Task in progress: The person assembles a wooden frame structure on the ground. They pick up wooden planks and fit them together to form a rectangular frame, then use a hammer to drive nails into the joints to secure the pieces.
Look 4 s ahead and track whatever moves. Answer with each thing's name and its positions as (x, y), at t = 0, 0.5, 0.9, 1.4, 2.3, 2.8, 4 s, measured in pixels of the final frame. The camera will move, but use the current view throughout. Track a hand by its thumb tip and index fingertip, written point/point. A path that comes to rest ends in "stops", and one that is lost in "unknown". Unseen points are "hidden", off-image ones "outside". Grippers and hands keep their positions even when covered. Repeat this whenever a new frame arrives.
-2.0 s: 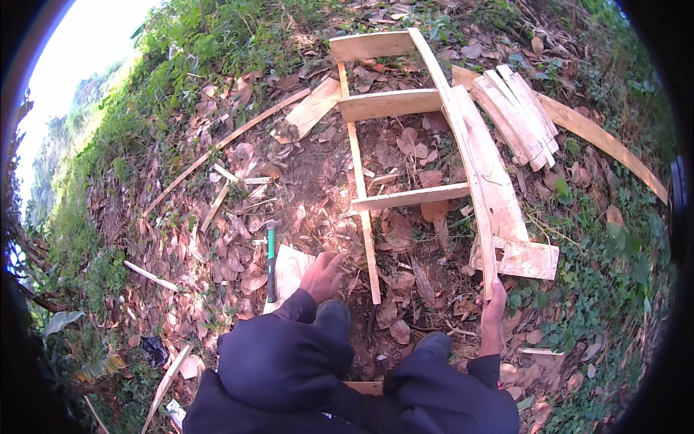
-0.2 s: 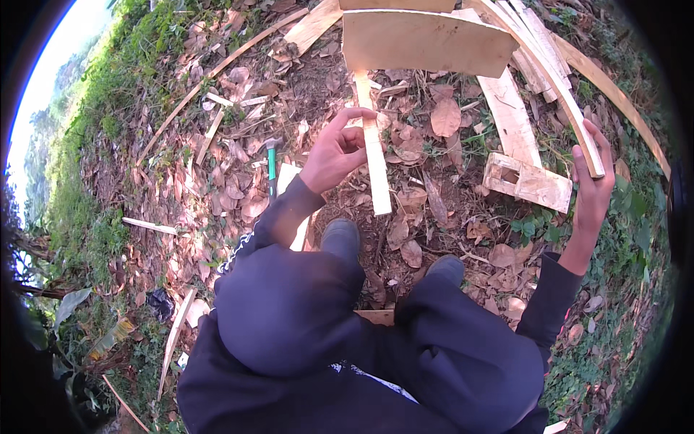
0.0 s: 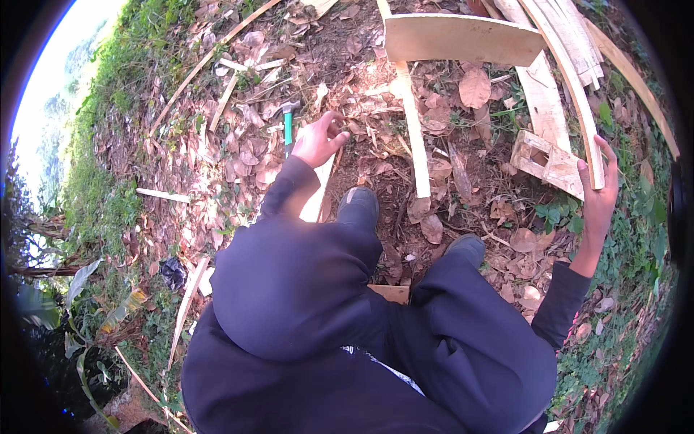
ladder-like wooden frame: (464, 41) (448, 60) (447, 67) (425, 73) stops
short wide wooden board: (319, 187) (307, 177) (351, 133) (459, 138) (470, 214) (474, 202) (476, 205)
left hand: (342, 144)/(334, 118) (306, 176)/(286, 155) (353, 146)/(380, 128) (437, 135)/(440, 110) (395, 215)/(410, 199) (403, 210)/(408, 208) (407, 218)/(411, 212)
right hand: (580, 154)/(593, 131) (546, 168)/(561, 145) (539, 177)/(554, 152) (484, 203)/(488, 182) (534, 227)/(533, 214) (528, 207)/(542, 196) (551, 195)/(551, 192)

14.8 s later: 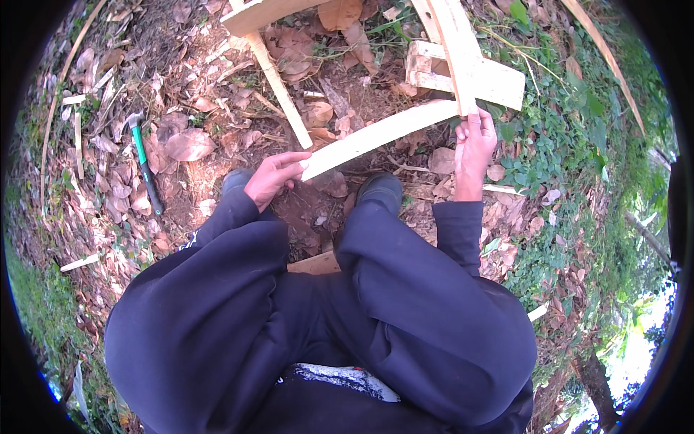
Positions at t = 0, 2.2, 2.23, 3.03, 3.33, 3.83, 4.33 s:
short wide wooden board: (377, 135) (376, 128) (376, 129) (377, 131) (378, 133) (380, 143) (426, 139)
left hand: (301, 166)/(311, 157) (291, 150)/(293, 148) (291, 150)/(292, 148) (293, 152)/(294, 148) (287, 141)/(290, 135) (296, 145)/(303, 136) (332, 170)/(347, 145)
right hand: (475, 109)/(470, 105) (474, 111)/(470, 103) (475, 111)/(470, 103) (475, 111)/(471, 103) (477, 114)/(473, 106) (489, 115)/(481, 111) (476, 119)/(462, 111)

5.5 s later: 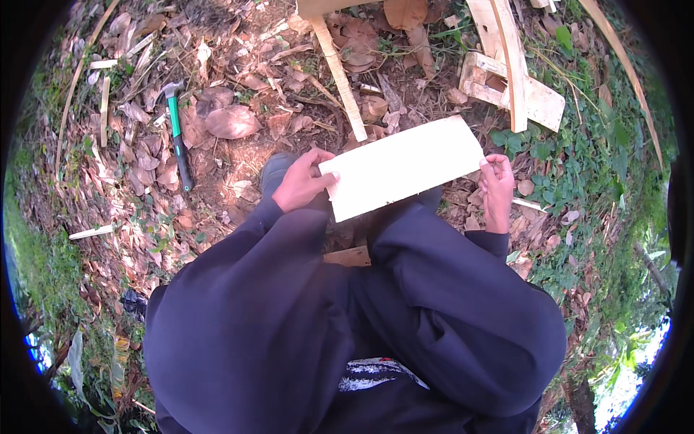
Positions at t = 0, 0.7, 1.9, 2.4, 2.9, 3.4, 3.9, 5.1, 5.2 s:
ladder-like wooden frame: (347, 4) (347, 4) (347, 4) (347, 4) (347, 4) outside outside outside outside
short wide wooden board: (401, 166) (410, 155) (418, 135) (397, 120) (399, 111) (396, 105) (396, 105) (283, 36) (278, 35)
slotted wooden block: (512, 92) (512, 92) (512, 92) (512, 92) (502, 85) (497, 81) (464, 69) (429, 103) (440, 107)
left hand: (336, 175)/(336, 160) (341, 158)/(339, 165) (360, 163)/(369, 148) (338, 161)/(338, 151) (337, 145)/(334, 114) (336, 1)/outside outside (215, 74)/(202, 64) (206, 70)/(194, 57)
right hand: (484, 161)/(487, 157) (499, 148)/(495, 142) (506, 129)/(515, 117) (520, 123)/(520, 116) (546, 101)/(553, 97) (545, 95)/(539, 90) (520, 86)/(511, 83) (424, 156)/(459, 123) (432, 149)/(463, 119)

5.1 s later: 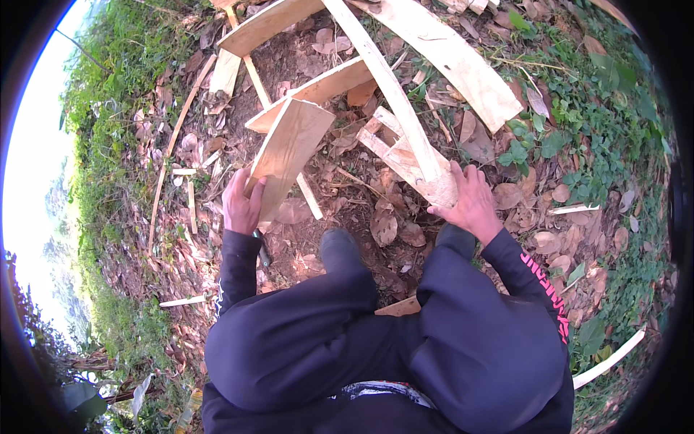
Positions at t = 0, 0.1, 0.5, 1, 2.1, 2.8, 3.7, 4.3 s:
ladder-like wooden frame: (323, 87) (323, 87) (306, 92) (309, 84) (313, 86) (305, 84) (315, 85) (316, 84)
short wide wooden board: (286, 152) (279, 154) (347, 182) (387, 190) (381, 191) (378, 192) (388, 188) (391, 188)
left hand: (263, 180)/(253, 174) (255, 178)/(246, 171) (308, 204)/(305, 199) (363, 206)/(362, 201) (357, 208)/(355, 201) (357, 208)/(358, 200) (364, 206)/(370, 192) (363, 208)/(371, 191)
right hand: (437, 202)/(459, 162) (436, 194)/(457, 157) (430, 160)/(429, 150) (444, 150)/(437, 140) (443, 164)/(440, 156) (445, 170)/(442, 154) (425, 178)/(442, 153) (428, 177)/(441, 157)

